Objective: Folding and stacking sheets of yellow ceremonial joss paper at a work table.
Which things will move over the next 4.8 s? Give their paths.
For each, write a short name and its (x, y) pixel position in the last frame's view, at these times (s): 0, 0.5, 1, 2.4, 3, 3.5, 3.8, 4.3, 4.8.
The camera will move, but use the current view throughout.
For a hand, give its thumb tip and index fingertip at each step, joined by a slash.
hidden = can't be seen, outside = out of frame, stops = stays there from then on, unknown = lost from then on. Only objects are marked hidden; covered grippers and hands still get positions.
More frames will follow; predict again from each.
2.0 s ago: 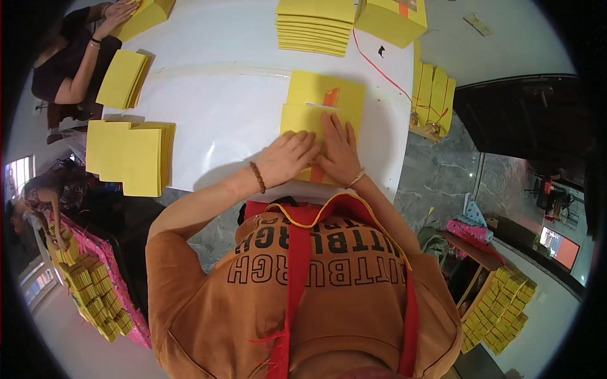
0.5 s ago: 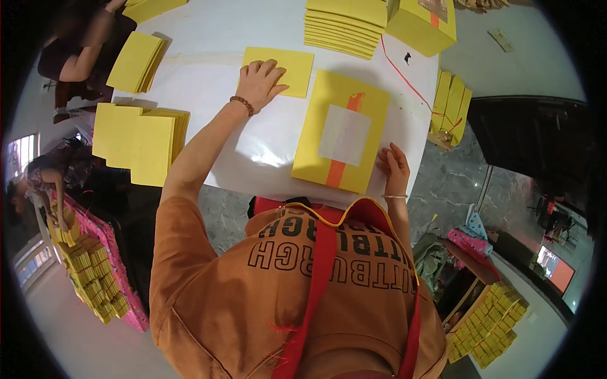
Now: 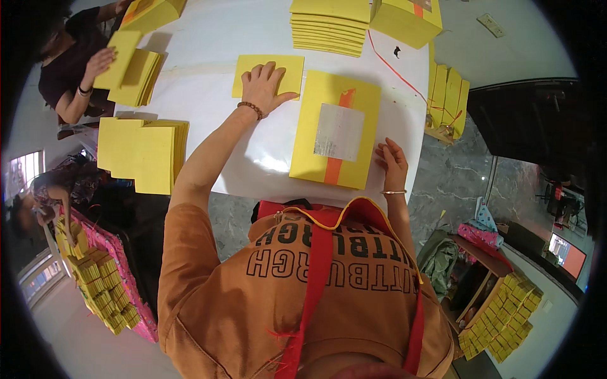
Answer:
yellow joss paper sheet: (337, 131) (337, 131) (338, 127) (336, 129) (335, 149) (331, 130) stops
left hand: (294, 95)/(282, 70) (305, 149)/(312, 131) (312, 167)/(313, 160) (307, 158)/(310, 148) (296, 167)/(311, 159) (304, 131)/(303, 130) (304, 126)/(303, 125) (325, 130)/(324, 106) (330, 143)/(337, 121)
right hand: (386, 148)/(386, 139) (360, 158)/(364, 144) (369, 148)/(359, 146) (358, 154)/(359, 145) (360, 176)/(354, 168) (357, 140)/(365, 129) (356, 136)/(364, 123) (355, 135)/(363, 124) (329, 146)/(337, 118)

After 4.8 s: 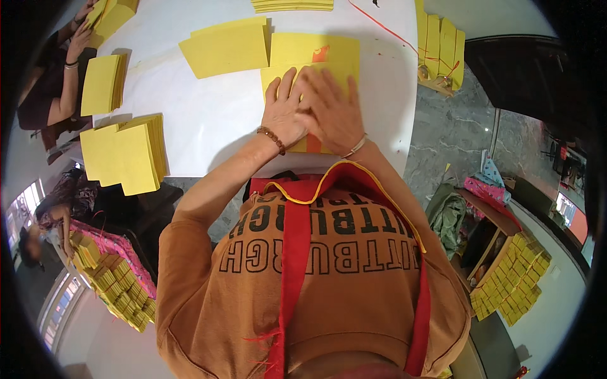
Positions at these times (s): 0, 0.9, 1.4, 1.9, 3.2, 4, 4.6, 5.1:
yellow joss paper sheet: (309, 95) (298, 99) (214, 47) (230, 46) (219, 51) stops
left hand: (310, 108)/(314, 83) (300, 123)/(316, 98) (212, 71)/(223, 50) (229, 68)/(239, 43) (246, 65)/(245, 44) (244, 81)/(248, 60) (294, 146)/(299, 128) (291, 129)/(291, 125)
right hand: (308, 112)/(311, 81) (323, 103)/(326, 70) (379, 111)/(378, 100) (368, 115)/(368, 105) (329, 73)/(324, 60) (362, 111)/(363, 99) (348, 107)/(347, 97) (351, 105)/(347, 96)

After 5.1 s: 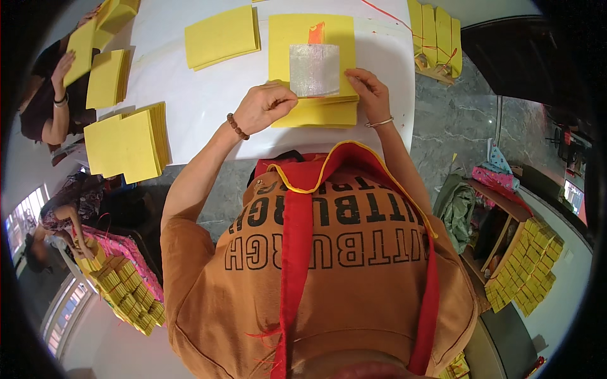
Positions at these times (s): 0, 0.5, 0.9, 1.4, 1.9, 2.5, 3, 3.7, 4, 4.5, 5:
yellow joss paper sheet: (313, 66) (313, 66) (316, 65) (314, 71) (311, 76) (308, 78) (309, 75) (308, 75) (311, 78) (307, 76) (308, 74)
left hand: (293, 104)/(293, 101) (291, 101)/(290, 101) (293, 100)/(292, 98) (270, 93)/(290, 81) (280, 87)/(278, 88) (280, 82)/(275, 81) (278, 78)/(262, 68) (324, 91)/(325, 63) (317, 94)/(321, 64) (312, 89)/(305, 58) (312, 98)/(319, 71)
right hand: (352, 81)/(347, 73) (352, 79)/(347, 71) (348, 92)/(347, 81) (351, 96)/(348, 86) (343, 87)/(347, 76) (341, 84)/(345, 71) (341, 83)/(344, 73) (336, 83)/(339, 68) (306, 97)/(307, 65) (301, 99)/(302, 65) (336, 62)/(344, 34)

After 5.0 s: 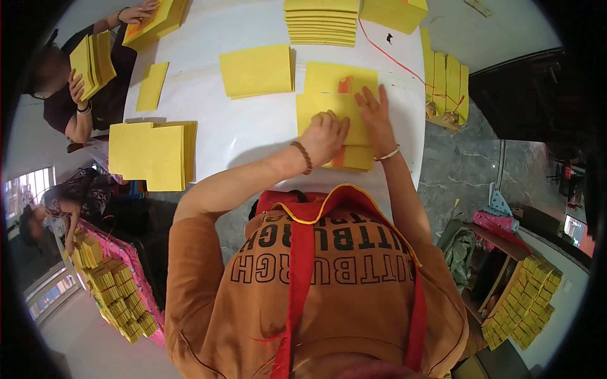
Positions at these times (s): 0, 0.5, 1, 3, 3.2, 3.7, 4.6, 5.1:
yellow joss paper sheet: (335, 119) (260, 64) (261, 69) stops
left hand: (335, 142)/(345, 118) (257, 77)/(271, 57) (271, 94)/(274, 70) (314, 147)/(314, 145) (314, 145)/(314, 144) (314, 156)/(323, 132) (309, 126)/(308, 125) (309, 123)/(302, 113)
right hand: (360, 112)/(370, 87) (403, 137)/(405, 128) (396, 141)/(396, 134) (375, 129)/(361, 130) (376, 128)/(361, 130) (363, 144)/(364, 133) (362, 132)/(371, 123) (360, 131)/(367, 119)

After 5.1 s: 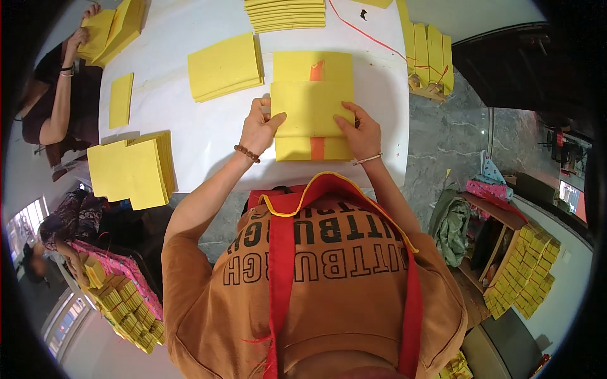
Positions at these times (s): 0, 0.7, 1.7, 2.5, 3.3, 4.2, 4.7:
yellow joss paper sheet: (312, 109) (314, 111) (316, 102) (230, 61) (224, 60) stops
left hand: (283, 114)/(275, 104) (328, 129)/(330, 103) (303, 118)/(316, 99) (231, 81)/(238, 60) (266, 116)/(264, 89) (291, 143)/(292, 138) (289, 136)/(288, 138)
right hand: (338, 117)/(345, 103) (341, 117)/(351, 101) (376, 86)/(381, 68) (372, 116)/(373, 106) (341, 126)/(343, 109) (352, 114)/(342, 112) (360, 112)/(343, 112)

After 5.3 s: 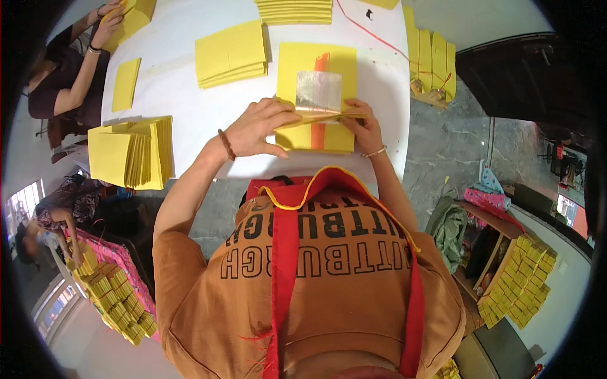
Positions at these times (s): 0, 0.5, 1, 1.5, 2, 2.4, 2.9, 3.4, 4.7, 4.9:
yellow joss paper sheet: (318, 94) (316, 114) (312, 108) (311, 108) (310, 106) (311, 106) (312, 104) (309, 105) (233, 53) (231, 50)
left hand: (286, 137)/(297, 121) (278, 139)/(283, 130) (283, 118)/(284, 119) (280, 115)/(274, 108) (329, 124)/(331, 94) (319, 131)/(326, 102) (309, 111)/(300, 82) (316, 133)/(321, 103) (236, 77)/(244, 44) (233, 77)/(238, 42)
right hand: (343, 123)/(344, 113) (347, 143)/(345, 130) (344, 111)/(349, 101) (340, 113)/(347, 99) (340, 111)/(346, 99) (303, 128)/(307, 95) (298, 125)/(302, 94) (359, 91)/(361, 69) (366, 108)/(365, 94) (369, 113)/(369, 102)

